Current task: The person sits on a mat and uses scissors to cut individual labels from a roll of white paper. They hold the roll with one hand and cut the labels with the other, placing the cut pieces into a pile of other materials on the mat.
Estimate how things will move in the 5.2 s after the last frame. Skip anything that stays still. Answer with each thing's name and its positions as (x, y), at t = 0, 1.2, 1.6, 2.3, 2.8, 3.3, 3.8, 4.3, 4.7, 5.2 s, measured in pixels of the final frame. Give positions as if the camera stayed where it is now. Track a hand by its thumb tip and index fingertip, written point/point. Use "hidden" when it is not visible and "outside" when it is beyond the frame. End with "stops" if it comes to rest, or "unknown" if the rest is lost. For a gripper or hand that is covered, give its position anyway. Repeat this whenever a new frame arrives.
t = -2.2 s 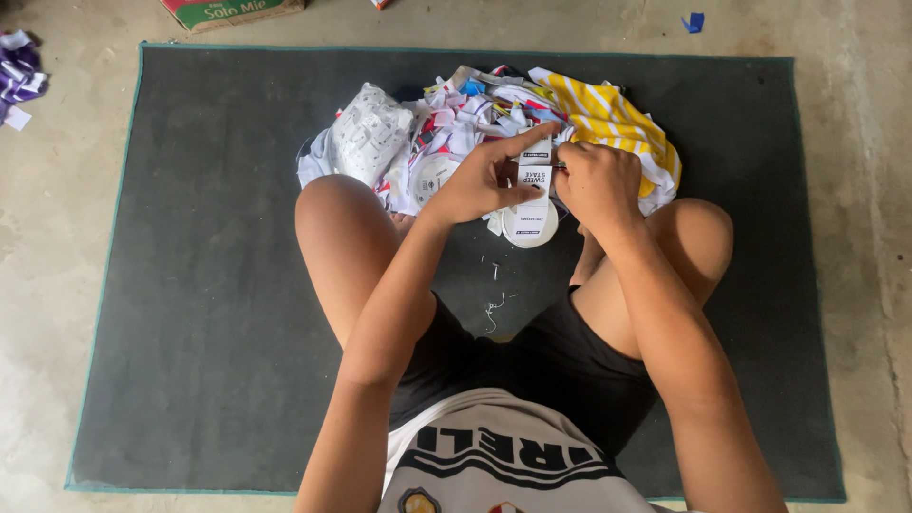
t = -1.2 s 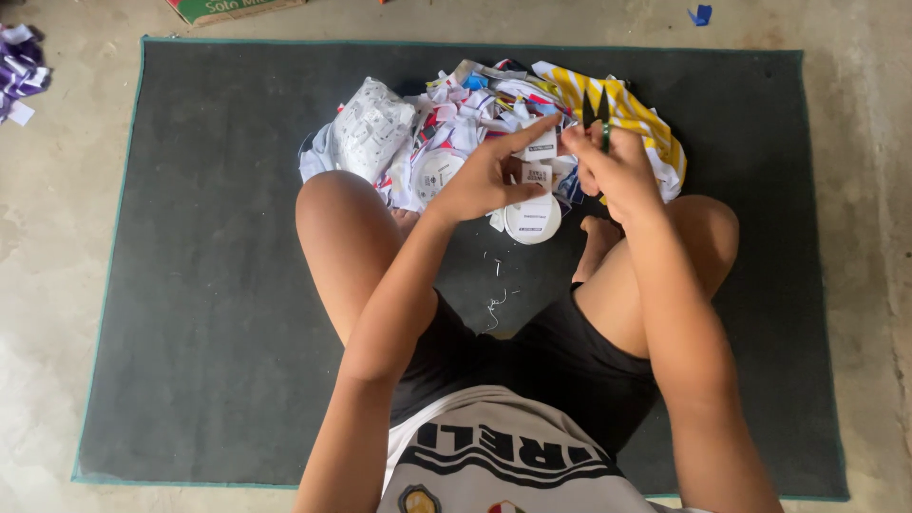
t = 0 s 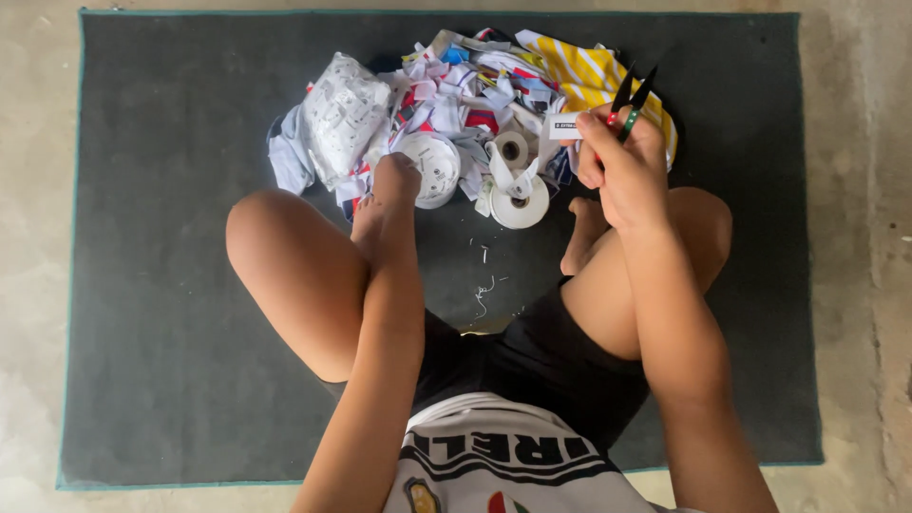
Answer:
thread snips with red and green handles: (627, 108) (624, 111) (624, 105) (585, 112) (537, 164) (574, 135) (565, 152) stops
single white printed label: hidden hidden hidden hidden (494, 159) (499, 165) (523, 198) stops
long white printed label strip: (551, 141) (547, 145) (549, 140) (534, 142) (485, 115) (493, 114) (535, 145) stops
left hand: (410, 170)/(409, 164) (421, 138)/(405, 129) (521, 98)/(515, 81) (517, 136)/(525, 104) (500, 141)/(496, 94) (508, 163)/(506, 90) (530, 193)/(548, 132) stops
right hand: (584, 115)/(584, 124) (580, 121)/(581, 127) (581, 115)/(599, 136) (554, 124)/(563, 141) (511, 191)/(531, 196) (554, 141)/(576, 149) (563, 148)/(585, 167) (568, 149)/(578, 166) stops

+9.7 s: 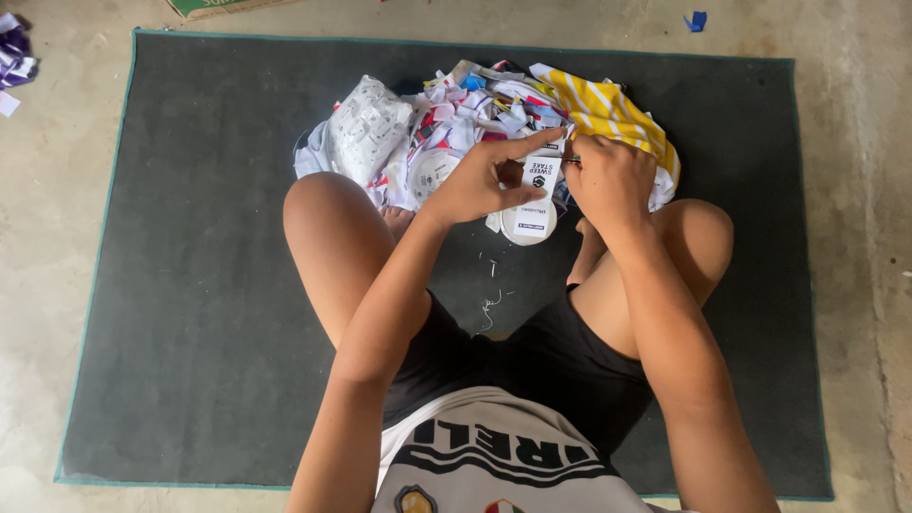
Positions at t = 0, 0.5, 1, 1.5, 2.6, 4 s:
thread snips with red and green handles: (571, 160) (571, 159) (569, 158) (593, 128) (624, 153) hidden
long white printed label strip: (553, 147) (554, 148) (552, 145) (552, 150) (562, 150) (548, 241)
left hand: (544, 192)/(562, 129) (545, 195)/(562, 130) (542, 192)/(559, 128) (547, 199)/(566, 132) (435, 179)/(420, 170) (516, 180)/(510, 165)
right hand: (579, 158)/(582, 164) (579, 160)/(581, 167) (577, 156)/(583, 162) (557, 144)/(563, 155) (584, 162)/(583, 159) (584, 320)/(597, 311)

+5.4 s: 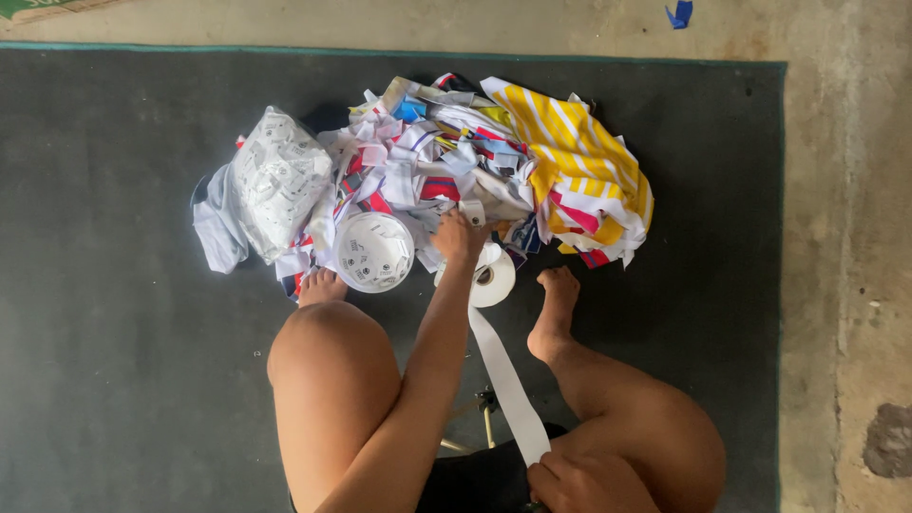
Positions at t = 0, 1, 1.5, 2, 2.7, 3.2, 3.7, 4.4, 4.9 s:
thread snips with red and green handles: hidden outside outside outside (905, 341) (754, 261) (709, 274) (685, 271) (701, 268)
long white printed label strip: (509, 385) (511, 413) (537, 427) (597, 475) (633, 326) (587, 265) (562, 271) (559, 258) (571, 264)
small white label roll: (470, 215) (476, 287) stops
left hand: (496, 226)/(457, 219) (487, 263)/(483, 283) (465, 269)/(458, 266) (484, 279)/(510, 268) (478, 308)/(482, 297) (485, 345)/(486, 336) (501, 352)/(492, 339) (500, 339)/(497, 323) (442, 303)/(436, 279)
right hand: (541, 281)/(543, 289) outside outside outside (817, 343)/(826, 357) (710, 253)/(731, 278) (667, 270)/(675, 286) (654, 260)/(657, 273) (672, 255)/(674, 267)

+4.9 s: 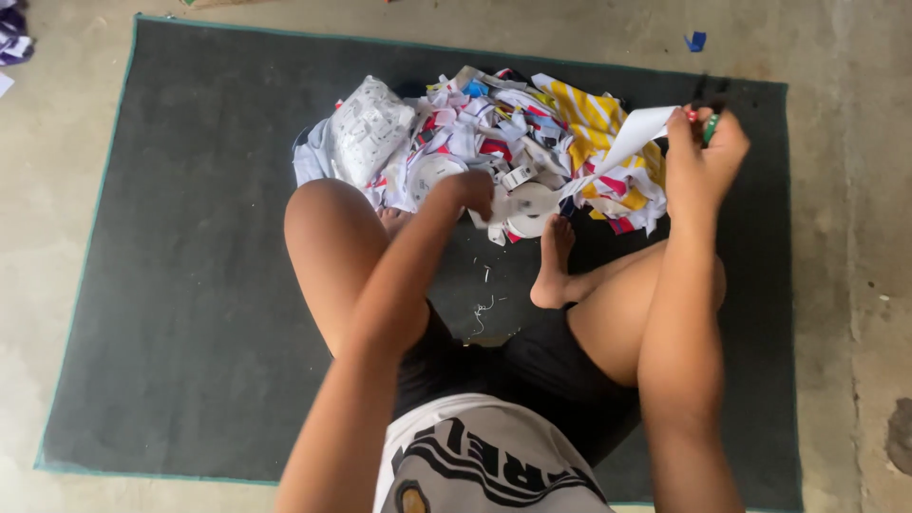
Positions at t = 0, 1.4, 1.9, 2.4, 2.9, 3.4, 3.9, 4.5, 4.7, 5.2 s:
thread snips with red and green handles: (705, 114) (679, 94) (714, 95) (741, 96) (580, 138) (693, 96) (716, 118) (641, 122) (646, 123) (660, 116)
long white printed label strip: (606, 160) (521, 125) (563, 163) (585, 247) (504, 185) (584, 174) (596, 170) (562, 150) (564, 158) (565, 159)
left hand: (490, 223)/(486, 207) (453, 113)/(443, 125) (478, 175)/(486, 171) (513, 228)/(515, 223) (532, 151)/(529, 151) (518, 262)/(527, 257) (488, 282)/(491, 267) (555, 181)/(555, 108) stops
right hand: (684, 106)/(686, 117) (657, 92)/(662, 107) (698, 97)/(706, 118) (707, 104)/(719, 87) (553, 152)/(537, 122) (653, 93)/(650, 74) (680, 104)/(671, 78) (593, 137)/(577, 111) (599, 133)/(584, 106) (609, 122)/(597, 92)

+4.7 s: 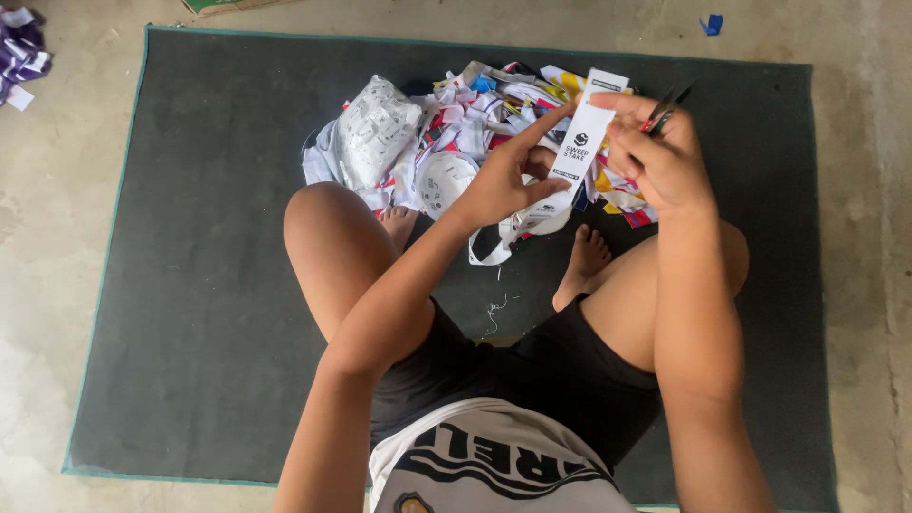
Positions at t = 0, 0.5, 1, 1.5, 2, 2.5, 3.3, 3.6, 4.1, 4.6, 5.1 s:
thread snips with red and green handles: (661, 115) (676, 107) (680, 108) (658, 118) (640, 116) (587, 143) (575, 146) stops
long white printed label strip: (576, 154) (576, 155) (580, 158) (568, 166) (549, 162) (540, 157) stops
left hand: (567, 184)/(568, 105) (568, 183)/(570, 106) (564, 196)/(582, 119) (566, 195)/(588, 136) (558, 180)/(562, 102) (556, 169)/(557, 96) stops
right hand: (611, 127)/(595, 100) (622, 116)/(608, 84) (626, 114)/(612, 83) (607, 130)/(590, 101) (609, 121)/(619, 125) (583, 131)/(605, 158) (582, 141)/(593, 154) (581, 140)/(593, 155) (583, 142)/(586, 149) stops

